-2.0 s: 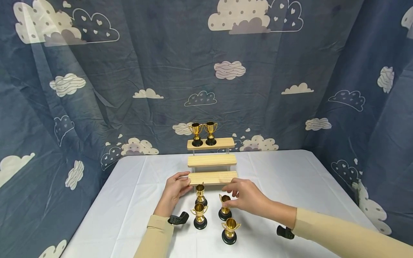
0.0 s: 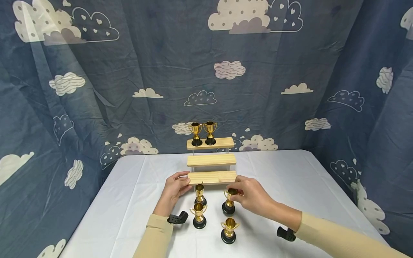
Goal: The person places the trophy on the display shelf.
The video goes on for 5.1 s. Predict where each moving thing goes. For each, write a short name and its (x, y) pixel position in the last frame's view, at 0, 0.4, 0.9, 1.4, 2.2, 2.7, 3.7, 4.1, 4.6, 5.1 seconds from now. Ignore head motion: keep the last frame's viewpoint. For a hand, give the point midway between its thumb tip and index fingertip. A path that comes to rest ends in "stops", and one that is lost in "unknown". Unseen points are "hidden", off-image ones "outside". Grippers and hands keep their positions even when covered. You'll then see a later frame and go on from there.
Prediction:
small gold trophy with black base: (230, 201) (232, 198) (232, 193) (233, 186) (233, 172) (233, 165) (233, 152) (233, 147) (232, 140) (231, 136)
right hand: (234, 193) (236, 189) (238, 184) (239, 177) (239, 164) (239, 157) (240, 143) (238, 139) (237, 132) (235, 128)

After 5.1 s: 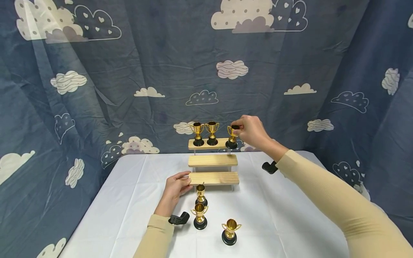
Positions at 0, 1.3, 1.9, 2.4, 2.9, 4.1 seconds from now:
right hand: (237, 128) (232, 125) (231, 124) (231, 125) (233, 123) (240, 146)

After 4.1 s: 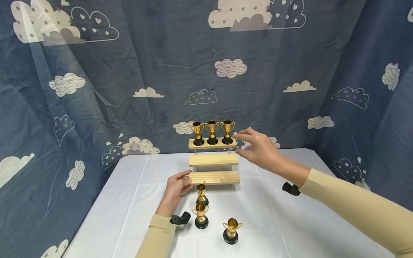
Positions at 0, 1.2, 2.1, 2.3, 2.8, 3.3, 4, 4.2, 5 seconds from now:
small gold trophy with black base: (232, 231) (232, 231) (232, 231) (232, 231) (232, 231) (232, 231) (232, 231) (233, 232) (234, 212)
right hand: (240, 144) (238, 184) (233, 211) (233, 215) (233, 223) (233, 225) (234, 225) (234, 226) (237, 206)

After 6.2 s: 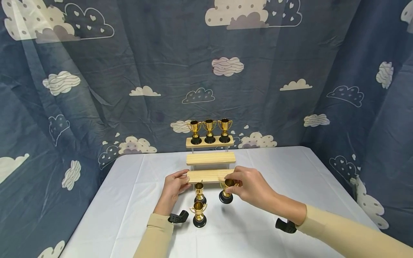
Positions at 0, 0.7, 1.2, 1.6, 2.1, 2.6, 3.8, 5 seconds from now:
small gold trophy with black base: (227, 191) (224, 179) (221, 172) (220, 168) (217, 161) (213, 155) (206, 150) (205, 149)
right hand: (230, 185) (227, 173) (225, 166) (223, 161) (220, 154) (216, 148) (208, 142) (207, 141)

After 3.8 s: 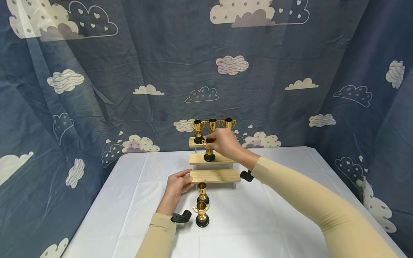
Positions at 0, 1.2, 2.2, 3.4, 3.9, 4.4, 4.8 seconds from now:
right hand: (212, 142) (210, 141) (211, 140) (210, 161) (208, 173) (208, 181) (206, 185)

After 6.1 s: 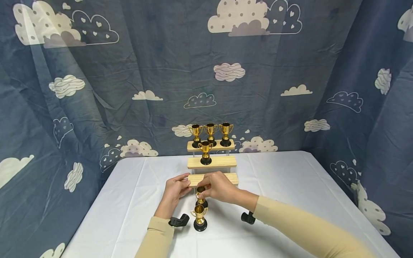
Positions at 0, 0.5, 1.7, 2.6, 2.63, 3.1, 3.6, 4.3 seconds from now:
small gold trophy with black base: (202, 198) (206, 197) (217, 189) (222, 177) (222, 176) (225, 172) (226, 165) (225, 162)
right hand: (204, 191) (208, 190) (220, 182) (226, 169) (226, 169) (228, 163) (229, 157) (228, 152)

